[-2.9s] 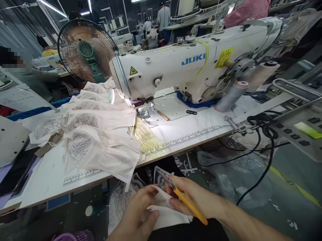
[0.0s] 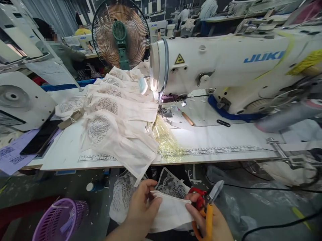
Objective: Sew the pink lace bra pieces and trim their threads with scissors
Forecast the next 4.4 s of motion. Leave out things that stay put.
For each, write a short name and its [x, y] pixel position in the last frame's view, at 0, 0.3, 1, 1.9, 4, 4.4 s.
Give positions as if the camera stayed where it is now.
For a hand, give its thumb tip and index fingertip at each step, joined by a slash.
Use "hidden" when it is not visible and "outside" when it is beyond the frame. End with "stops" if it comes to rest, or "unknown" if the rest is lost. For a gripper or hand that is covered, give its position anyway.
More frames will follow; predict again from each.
orange and red handled scissors: [206, 206] [197, 211] [190, 224] [198, 231] outside [252, 220]
pink lace bra piece: [164, 211] [160, 210] [161, 217] [161, 215] [189, 212] [162, 197]
left hand: [159, 197]/[155, 185] [149, 196]/[148, 189] [169, 204]/[165, 208] [173, 209]/[168, 216] unknown
right hand: [186, 203]/[189, 202] [182, 203]/[184, 205] [178, 221]/[185, 222] outside outside [256, 231]/[254, 231]

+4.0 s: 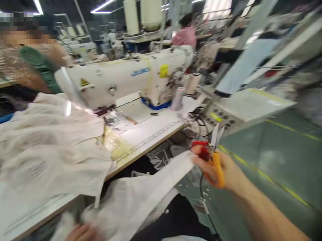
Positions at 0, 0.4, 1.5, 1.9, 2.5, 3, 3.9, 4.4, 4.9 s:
orange and red handled scissors: [212, 155] [185, 174] [141, 168] [140, 179] [140, 200] [127, 207] [145, 204] [154, 203] [162, 199]
pink lace bra piece: [53, 175] [53, 175] outside outside outside outside outside [126, 225] [130, 218]
right hand: [188, 159]/[190, 156] [188, 180]/[188, 180] [123, 181]/[128, 176] unknown

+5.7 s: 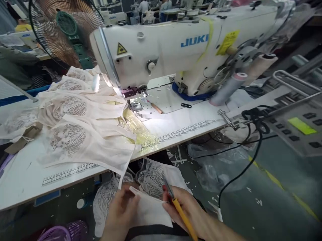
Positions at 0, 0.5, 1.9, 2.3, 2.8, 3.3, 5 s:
orange and red handled scissors: [176, 203] [174, 204] [178, 194] [186, 208] [188, 208] [191, 197] hidden
pink lace bra piece: [147, 211] [152, 212] [154, 212] [156, 212] [157, 212] [155, 212] [139, 201]
left hand: [137, 196]/[135, 191] [154, 201]/[153, 210] [159, 197]/[156, 205] [162, 194]/[155, 206] [161, 195]/[155, 205] [160, 194]/[154, 202] [82, 194]/[87, 189]
right hand: [164, 204]/[170, 208] [163, 218]/[166, 205] [175, 213]/[175, 207] [193, 236]/[196, 224] [191, 230]/[208, 220] [185, 208]/[200, 206] unknown

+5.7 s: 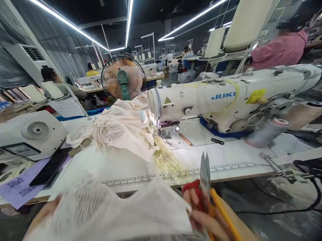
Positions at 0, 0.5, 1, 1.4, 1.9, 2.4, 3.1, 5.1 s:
orange and red handled scissors: [207, 194] [200, 211] [193, 227] [187, 240] [194, 240] outside outside [202, 224]
pink lace bra piece: [116, 213] outside outside outside outside outside outside outside

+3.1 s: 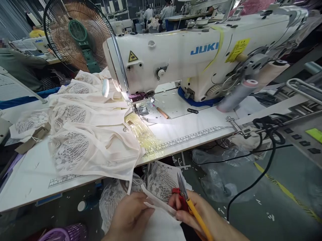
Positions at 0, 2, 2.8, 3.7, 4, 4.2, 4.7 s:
orange and red handled scissors: [187, 203] [173, 190] [185, 200] [175, 209] [176, 204] [180, 221] [178, 218]
pink lace bra piece: [158, 221] [152, 220] [152, 220] [156, 223] [153, 223] [150, 222] [150, 217]
right hand: [177, 214]/[182, 210] [164, 197]/[162, 195] [169, 203]/[172, 201] [162, 217]/[165, 211] [168, 227]/[170, 214] outside/[187, 238] outside/[194, 231]

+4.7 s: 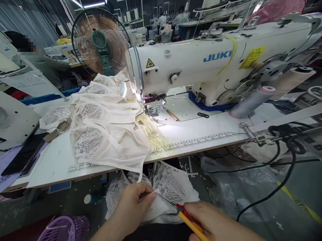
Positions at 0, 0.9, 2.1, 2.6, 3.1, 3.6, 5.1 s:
orange and red handled scissors: [183, 214] [197, 206] [185, 197] hidden hidden [209, 169] hidden
pink lace bra piece: [156, 209] [159, 209] [161, 204] [152, 192] [152, 195] [151, 200] hidden
pink lace bra piece: [108, 146] [108, 146] [108, 146] [108, 146] [108, 146] [108, 146] [137, 232]
left hand: [155, 195]/[153, 203] [166, 193]/[156, 199] [167, 184]/[166, 195] [136, 200]/[138, 184] unknown
right hand: [183, 240]/[198, 228] [206, 239]/[214, 218] [180, 195]/[186, 204] unknown

